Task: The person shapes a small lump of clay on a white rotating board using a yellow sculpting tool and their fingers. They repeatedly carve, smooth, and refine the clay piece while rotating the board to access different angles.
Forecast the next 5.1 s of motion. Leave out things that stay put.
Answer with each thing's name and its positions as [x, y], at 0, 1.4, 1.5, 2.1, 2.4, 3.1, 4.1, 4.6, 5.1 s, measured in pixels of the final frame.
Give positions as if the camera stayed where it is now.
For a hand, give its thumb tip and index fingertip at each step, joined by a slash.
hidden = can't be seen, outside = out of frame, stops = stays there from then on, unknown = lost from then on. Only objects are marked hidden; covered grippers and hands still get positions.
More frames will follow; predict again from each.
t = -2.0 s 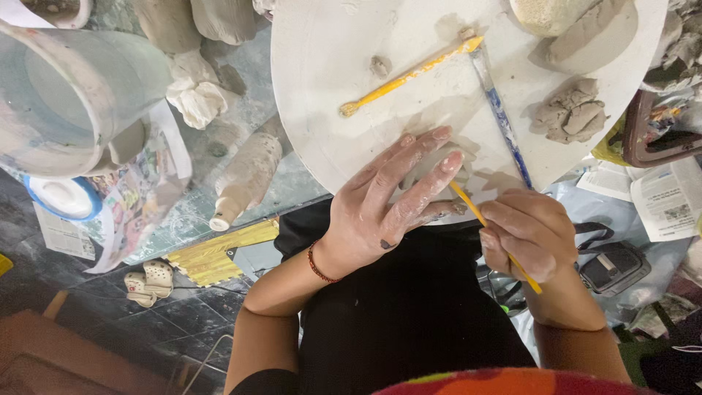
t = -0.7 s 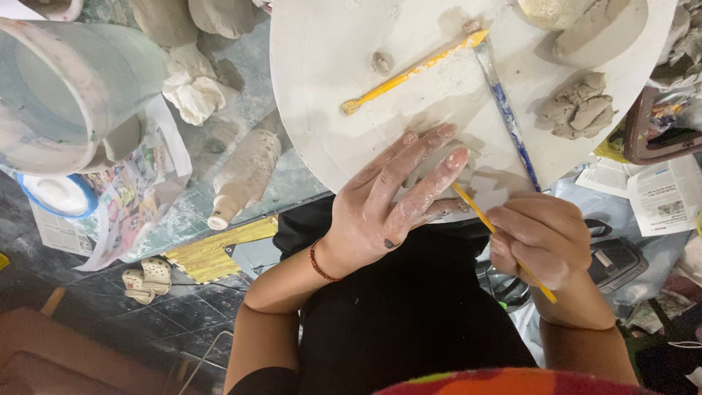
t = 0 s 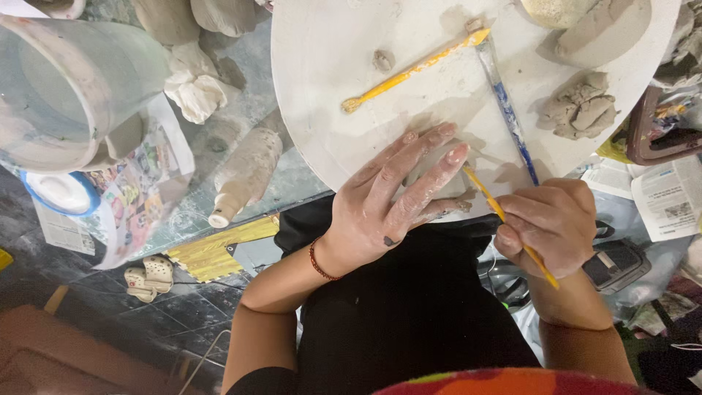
thin yellow sculpting tool: [510, 225] [516, 247] [536, 254] [485, 228] [482, 227] [504, 230] [517, 221] [559, 207] [550, 208]
small flat rounded clay piece: [443, 173] [452, 176] [453, 176] [448, 174] [447, 174] [448, 174] [456, 168] [496, 167] [511, 160]
left hand: [461, 205]/[464, 149] [470, 230]/[476, 163] [463, 241]/[473, 167] [453, 226]/[464, 163] [448, 233]/[468, 162] [443, 229]/[467, 164] [454, 244]/[477, 172] [486, 257]/[514, 175] [502, 249]/[516, 172]
right hand: [491, 221]/[507, 224] [491, 230]/[506, 231] [506, 220]/[518, 237] [464, 223]/[484, 228] [461, 220]/[483, 239] [481, 218]/[516, 229] [520, 215]/[551, 219] [569, 215]/[572, 207] [551, 202]/[577, 202]

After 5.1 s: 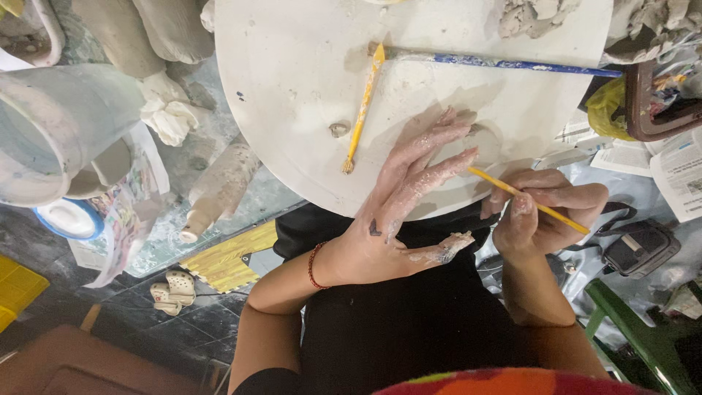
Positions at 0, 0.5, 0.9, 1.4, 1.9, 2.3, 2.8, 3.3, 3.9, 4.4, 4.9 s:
thin yellow sculpting tool: [528, 200] [534, 204] [536, 200] [537, 204] [534, 214] [514, 229] [495, 235] [558, 227] [559, 265] [547, 265] [569, 225]
left hand: [472, 244]/[470, 167] [472, 242]/[474, 172] [475, 243]/[477, 173] [479, 245]/[480, 175] [476, 242]/[481, 177] [470, 237]/[476, 172] [469, 245]/[477, 170] [456, 234]/[450, 215] [447, 233]/[414, 280] [439, 228]/[410, 278] [467, 216]/[421, 145]
right hand: [527, 194]/[555, 192] [531, 198]/[558, 193] [532, 191]/[562, 188] [537, 196]/[566, 195] [532, 209]/[560, 204] [500, 220]/[519, 221] [482, 221]/[505, 241] [568, 236]/[571, 223] [570, 275]/[582, 252] [549, 272]/[554, 249] [562, 239]/[564, 207]

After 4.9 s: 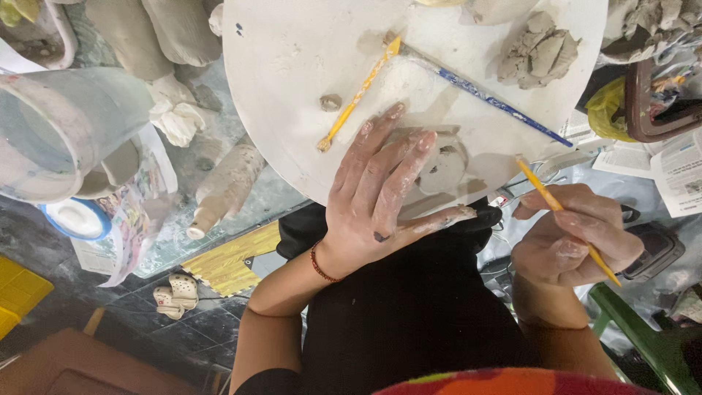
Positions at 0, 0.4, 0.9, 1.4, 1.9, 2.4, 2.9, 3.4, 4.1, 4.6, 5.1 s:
thin yellow sculpting tool: [568, 221] [551, 226] [548, 227] [568, 215] [626, 225] [571, 206] [600, 201] [609, 219] [546, 187] [557, 180] [535, 185]
small flat rounded clay piece: [439, 167] [439, 167] [449, 163] [453, 169] [446, 220] [439, 211] [461, 175] [440, 169] stops
left hand: [468, 214]/[422, 143] [472, 201]/[421, 119] [467, 187]/[419, 118] [461, 189]/[423, 148] [415, 265]/[423, 122] [409, 189]/[417, 175] [493, 187]/[458, 138] [438, 281]/[464, 157] [417, 273]/[440, 145] [417, 271]/[432, 143] [410, 273]/[431, 141]
right hand: [561, 235]/[563, 204] [550, 246]/[545, 213] [558, 253]/[541, 215] [563, 222]/[585, 204] [588, 267]/[599, 232] [506, 259]/[523, 219] [555, 232]/[565, 204] [610, 257]/[596, 215] [544, 176]/[574, 165] [558, 173]/[575, 162] [533, 166]/[546, 162]

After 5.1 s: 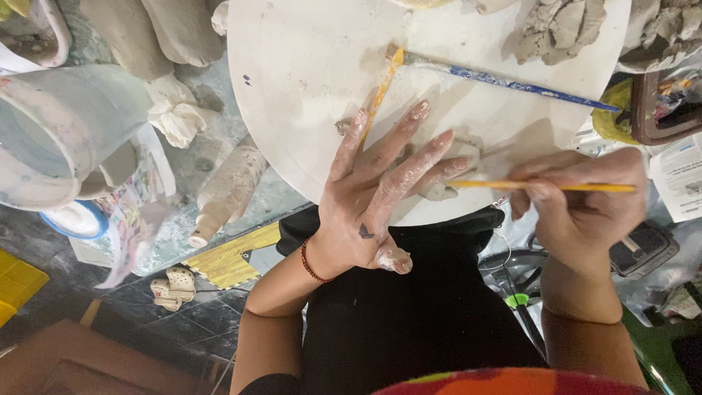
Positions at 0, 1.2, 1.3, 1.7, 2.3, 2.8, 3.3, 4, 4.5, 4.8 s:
thin yellow sculpting tool: [541, 185] [547, 206] [543, 194] [563, 204] [530, 227] [549, 236] [531, 227] [515, 234] [481, 239] [497, 250]
left hand: [415, 276]/[437, 141] [387, 267]/[418, 131] [394, 270]/[420, 133] [398, 273]/[418, 143] [402, 270]/[428, 132] [398, 261]/[423, 134] [405, 261]/[431, 128] [392, 262]/[428, 131] [411, 270]/[430, 132] [419, 272]/[439, 144]
right hand: [539, 166]/[553, 162] [545, 196]/[567, 185] [542, 181]/[569, 172] [547, 186]/[578, 178] [523, 228]/[534, 223] [533, 229]/[532, 223] [511, 229]/[538, 232] [503, 224]/[533, 243] [473, 248]/[494, 240] [484, 261]/[509, 249]

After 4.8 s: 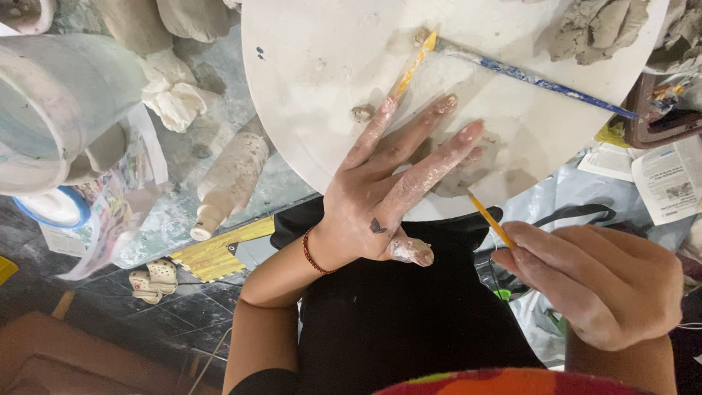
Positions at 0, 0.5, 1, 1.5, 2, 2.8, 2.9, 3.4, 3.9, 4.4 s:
thin yellow sculpting tool: [512, 245] [486, 230] [565, 261] [504, 230] [500, 238] [503, 233] [514, 242] [494, 230] [497, 230] [565, 256]
left hand: [438, 265]/[460, 133] [435, 271]/[452, 135] [412, 258]/[447, 135] [416, 258]/[447, 131] [426, 260]/[453, 124] [427, 256]/[456, 123] [426, 257]/[457, 124] [425, 256]/[456, 125] [431, 259]/[460, 127] [405, 265]/[450, 129]
right hand: [496, 256]/[529, 243] [483, 257]/[484, 238] [550, 275]/[559, 242] [492, 235]/[526, 231] [487, 251]/[513, 245] [485, 241]/[510, 234] [489, 257]/[519, 251] [476, 235]/[498, 229] [480, 242]/[503, 230] [509, 258]/[533, 236]

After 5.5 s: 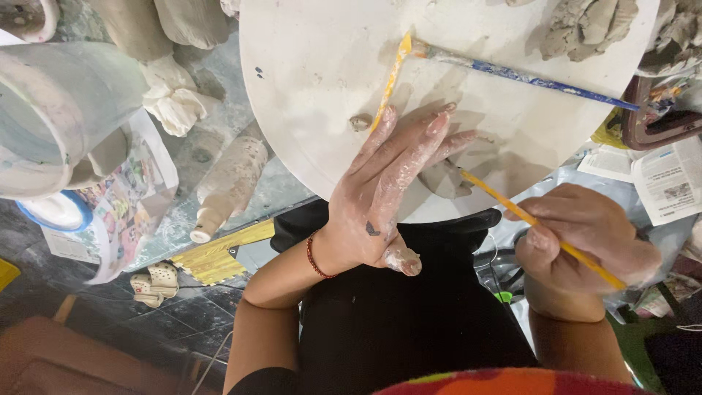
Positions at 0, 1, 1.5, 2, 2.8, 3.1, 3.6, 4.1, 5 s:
thin yellow sculpting tool: [539, 226] [531, 209] [523, 207] [586, 162] [571, 202] [560, 187] [560, 190] [530, 178] [522, 209]
small flat rounded clay piece: [457, 168] [457, 168] [457, 168] [458, 166] [438, 154] [442, 158] [444, 166] stops
round white rotating board: [448, 56] [448, 56] [448, 56] [447, 54] [436, 38] stops
left hand: [409, 278]/[425, 121] [428, 280]/[433, 118] [413, 272]/[433, 137] [442, 315]/[426, 238] [413, 285]/[408, 206] [447, 298]/[435, 217] [448, 304]/[420, 215] [440, 312]/[417, 217] [444, 316]/[423, 218]
right hand: [501, 227]/[500, 219] [506, 188]/[531, 212] [499, 179]/[534, 185] [592, 148]/[613, 146] [584, 199]/[600, 196] [551, 182]/[564, 177] [563, 178]/[576, 165] [544, 166]/[562, 171] [534, 210]/[522, 209]

